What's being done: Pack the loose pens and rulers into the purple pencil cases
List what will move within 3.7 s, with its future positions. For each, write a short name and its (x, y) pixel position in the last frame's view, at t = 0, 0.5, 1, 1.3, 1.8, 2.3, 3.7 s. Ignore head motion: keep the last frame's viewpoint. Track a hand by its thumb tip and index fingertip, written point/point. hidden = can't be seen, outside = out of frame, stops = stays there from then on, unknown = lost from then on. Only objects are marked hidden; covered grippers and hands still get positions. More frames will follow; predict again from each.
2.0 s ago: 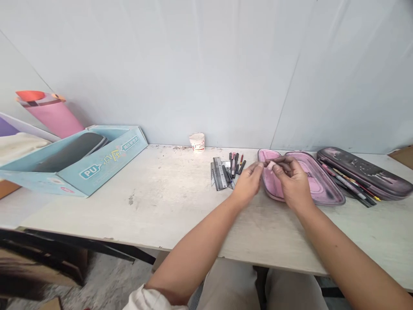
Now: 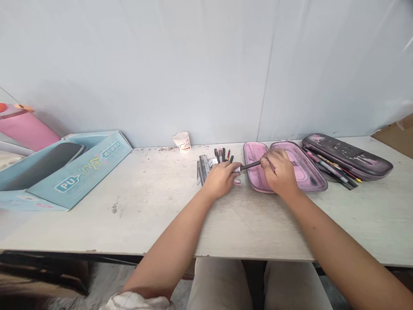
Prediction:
pale lilac highlighter: (236, 170) (225, 158) (232, 162) (245, 170) (245, 171) (249, 169) (237, 165)
small pink cap: (237, 182) (245, 173) (253, 164) (251, 161) (249, 163) (252, 160) (242, 166)
left hand: (239, 174)/(244, 166) (228, 159)/(226, 155) (236, 161)/(233, 161) (251, 172)/(252, 175) (249, 175)/(251, 172) (253, 171)/(256, 164) (237, 158)/(239, 168)
right hand: (262, 160)/(258, 167) (237, 183)/(237, 172) (253, 164)/(250, 160) (256, 161)/(250, 154) (254, 167)/(247, 160) (253, 165)/(244, 154) (252, 166)/(238, 162)

